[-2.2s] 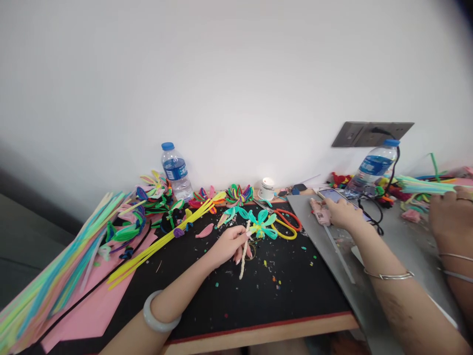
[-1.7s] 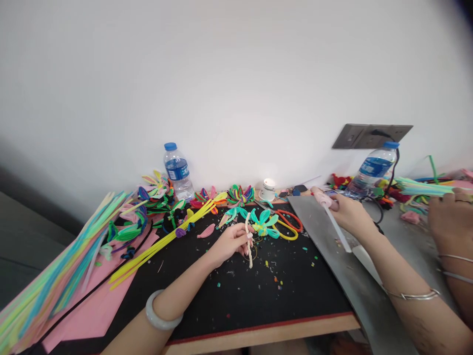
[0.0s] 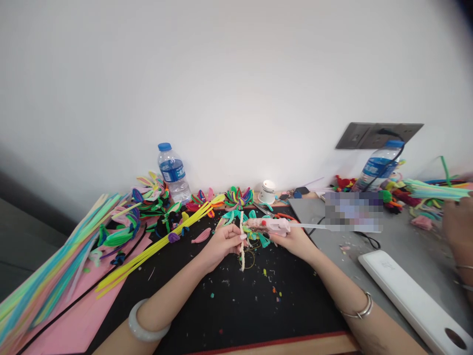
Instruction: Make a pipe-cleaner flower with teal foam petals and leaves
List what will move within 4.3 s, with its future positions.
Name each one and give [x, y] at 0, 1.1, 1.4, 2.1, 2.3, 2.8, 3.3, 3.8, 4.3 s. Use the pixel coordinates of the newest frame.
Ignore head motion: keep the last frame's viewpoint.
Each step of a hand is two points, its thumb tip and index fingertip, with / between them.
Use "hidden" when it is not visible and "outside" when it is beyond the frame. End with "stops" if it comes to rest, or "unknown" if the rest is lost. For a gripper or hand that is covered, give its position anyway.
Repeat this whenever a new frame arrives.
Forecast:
pink hot glue gun: [270, 226] [279, 217] [280, 217] [272, 226] [274, 222] [270, 227] [270, 227] [270, 228] [276, 222]
right hand: [269, 234]/[265, 230] [277, 226]/[276, 227] [277, 226]/[276, 224] [272, 235]/[270, 233] [275, 232]/[276, 232] [270, 236]/[268, 234] [270, 237]/[266, 233] [270, 238]/[269, 237] [273, 233]/[272, 230]

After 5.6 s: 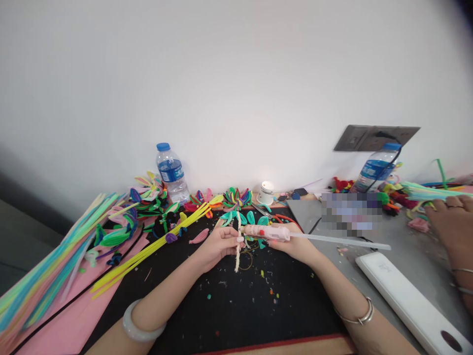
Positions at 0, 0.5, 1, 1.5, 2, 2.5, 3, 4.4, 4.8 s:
pink hot glue gun: [268, 231] [268, 236] [276, 228] [281, 220] [278, 226] [274, 228] [273, 229] [307, 214] [313, 220]
cream twisted pipe-cleaner stem: [239, 243] [236, 241] [237, 244] [236, 243] [237, 243] [240, 240] [240, 239] [227, 226] [227, 225]
left hand: [244, 240]/[239, 239] [240, 239]/[236, 239] [241, 239]/[239, 240] [239, 238]/[239, 239] [241, 240]/[238, 241] [245, 239]/[239, 240] [244, 239]/[238, 239] [230, 223]/[227, 222] [230, 224]/[228, 223]

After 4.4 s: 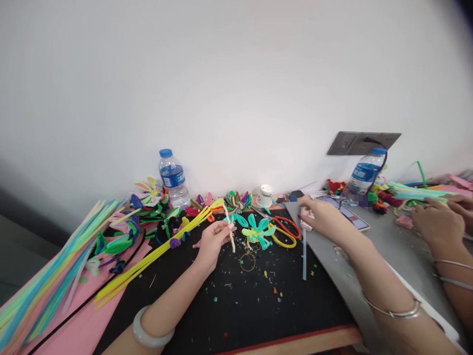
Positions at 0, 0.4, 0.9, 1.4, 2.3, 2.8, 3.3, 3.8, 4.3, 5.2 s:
cream twisted pipe-cleaner stem: [231, 229] [231, 228] [232, 231] [241, 234] [241, 236] stops
teal leaf pair: [236, 218] [238, 216] [252, 200] [253, 227] [252, 228] [252, 228] [252, 229] [255, 226] [257, 227] [259, 228]
left hand: [233, 226]/[231, 225] [234, 226]/[231, 226] [236, 228]/[233, 228] [246, 234]/[241, 232] [244, 234]/[242, 226] stops
right hand: [301, 217]/[296, 212] [244, 218]/[243, 212] [256, 205]/[251, 203] [257, 225]/[249, 221] [255, 225]/[254, 226] [255, 226]/[253, 226] [255, 227]/[253, 227] [252, 229]/[251, 224] [253, 229]/[253, 231] [254, 230]/[252, 231]

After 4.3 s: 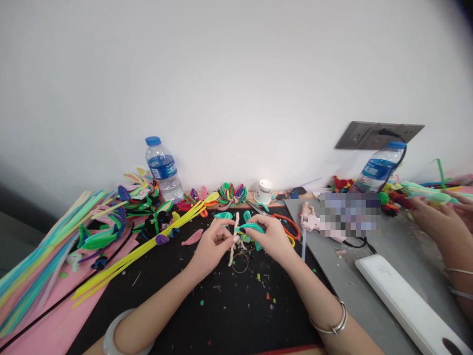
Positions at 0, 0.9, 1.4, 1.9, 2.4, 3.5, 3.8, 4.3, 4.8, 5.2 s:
left hand: [238, 237]/[236, 226] [238, 237]/[236, 225] [239, 237]/[235, 222] [241, 239]/[234, 215] [241, 240]/[236, 215] stops

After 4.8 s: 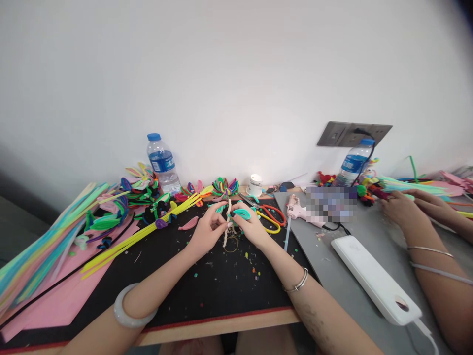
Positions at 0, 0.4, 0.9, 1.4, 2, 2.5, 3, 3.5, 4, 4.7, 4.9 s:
left hand: [231, 223]/[228, 203] [231, 223]/[228, 203] [231, 223]/[229, 205] [231, 223]/[228, 211] stops
right hand: [234, 216]/[230, 213] [234, 215]/[231, 213] [235, 216]/[232, 213] [235, 216]/[232, 214] [234, 215]/[235, 216] [234, 215]/[236, 218] stops

